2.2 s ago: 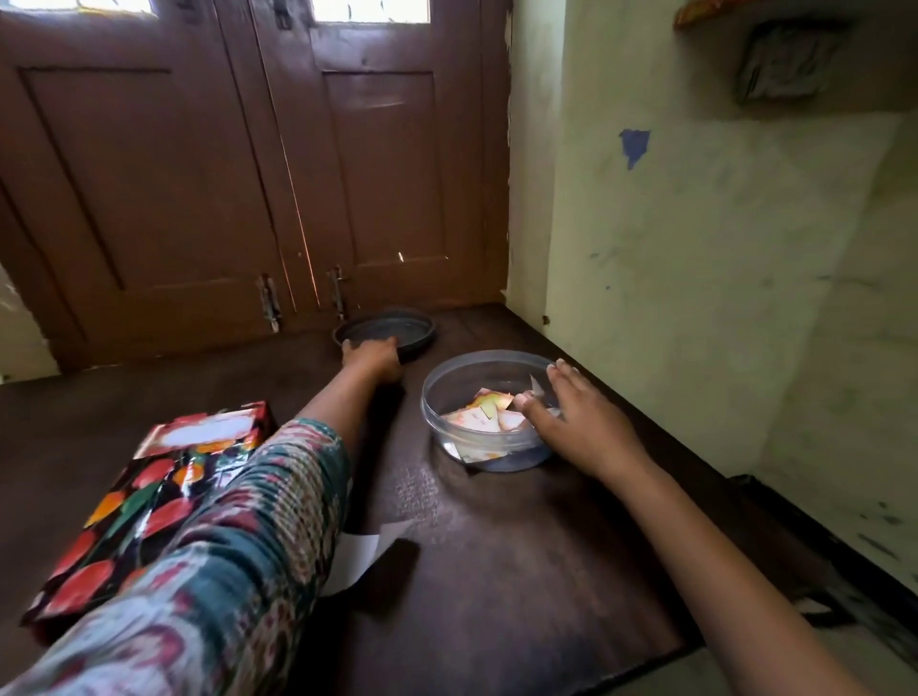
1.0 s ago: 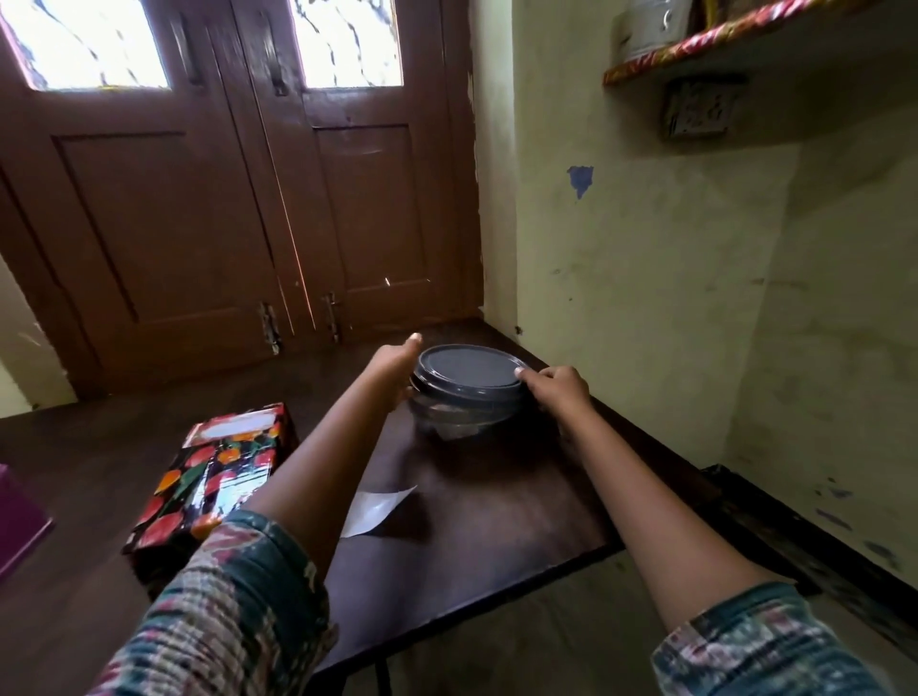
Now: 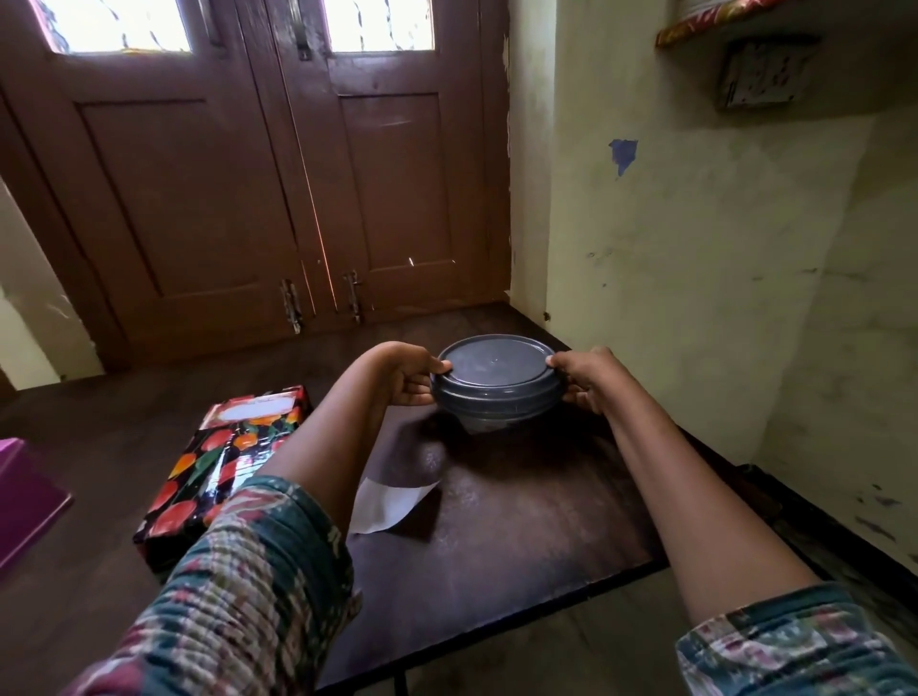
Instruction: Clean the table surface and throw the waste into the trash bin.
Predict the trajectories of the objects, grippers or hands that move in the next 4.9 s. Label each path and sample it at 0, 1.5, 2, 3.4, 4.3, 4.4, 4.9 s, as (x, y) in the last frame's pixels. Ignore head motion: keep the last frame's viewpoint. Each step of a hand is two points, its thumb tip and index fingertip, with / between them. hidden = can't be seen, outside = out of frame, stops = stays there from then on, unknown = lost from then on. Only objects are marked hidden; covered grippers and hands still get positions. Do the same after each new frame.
dark grey round lid: (496, 362) (499, 360) (490, 349) (476, 303) (481, 296) stops
clear round plastic container: (496, 403) (499, 402) (490, 390) (473, 329) (483, 320) stops
pink tape dispenser: (23, 502) (23, 502) (23, 502) (23, 502) (23, 502) (24, 526) (20, 502)
left hand: (450, 371)/(444, 379) (448, 346)/(426, 364) (468, 378)/(462, 352) (432, 293)/(428, 273) outside outside outside
right hand: (542, 361)/(556, 361) (537, 331)/(562, 358) (498, 364)/(498, 339) (476, 303)/(480, 274) outside outside outside

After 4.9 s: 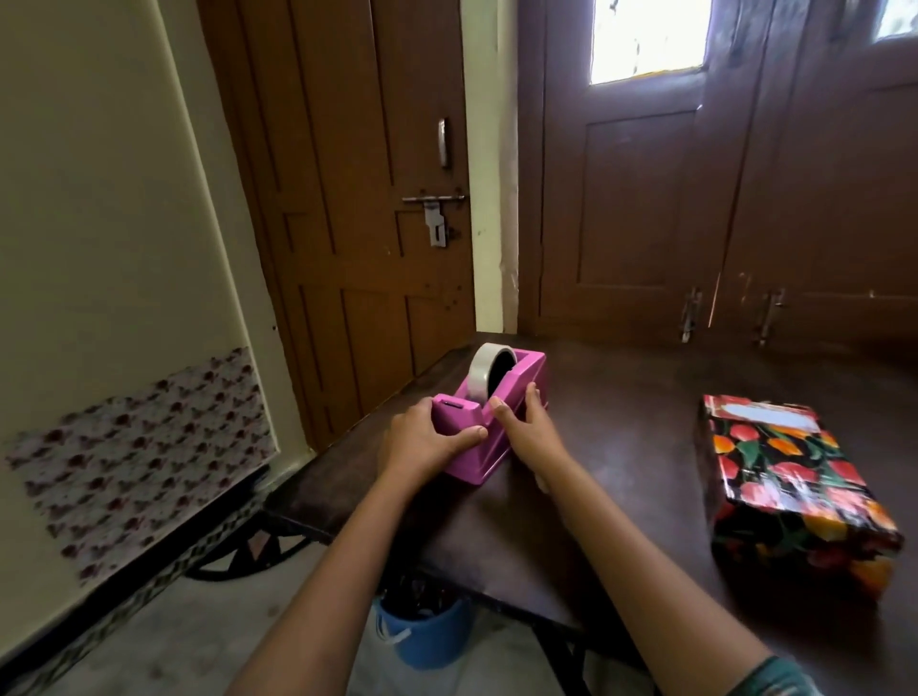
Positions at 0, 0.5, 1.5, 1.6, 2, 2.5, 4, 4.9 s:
pink tape dispenser: (491, 412) (470, 381) (457, 361) stops
floral wrapped box: (792, 485) (792, 485) (792, 485) (792, 485) (792, 485) (763, 471) (708, 355) (711, 355)
left hand: (490, 429)/(449, 402) (460, 381)/(429, 365) (443, 378)/(413, 368) (468, 382)/(439, 364) (709, 433)/(669, 399) (747, 469)/(718, 439) (696, 354)/(677, 343) outside/(891, 504)
right hand: (491, 395)/(532, 377) (462, 358)/(499, 348) (494, 354)/(515, 347) (523, 353)/(547, 342) (799, 457)/(810, 392) (825, 486)/(802, 471) (734, 345)/(741, 342) outside

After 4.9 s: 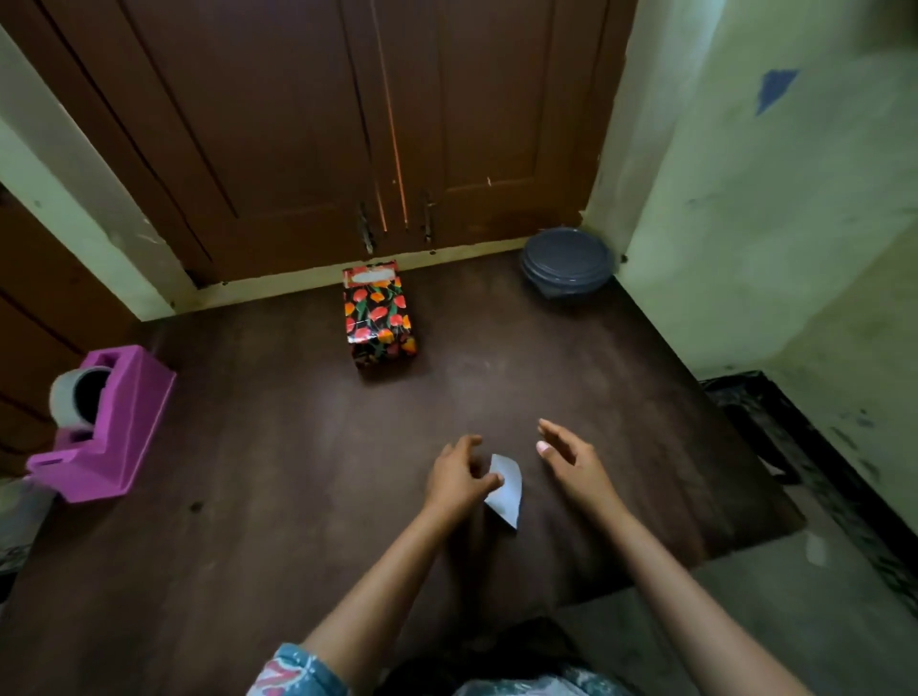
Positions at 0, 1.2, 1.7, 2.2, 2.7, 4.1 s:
white paper scrap: (505, 489) (308, 426) (186, 454) (30, 463) outside (181, 550)
left hand: (502, 478)/(480, 439) (295, 440)/(310, 424) (172, 464)/(178, 456) outside/(7, 470) outside (160, 548)/(162, 550)
right hand: (539, 447)/(541, 424) (370, 409)/(366, 373) (256, 430)/(247, 396) (69, 451)/(77, 407) outside (158, 566)/(180, 545)

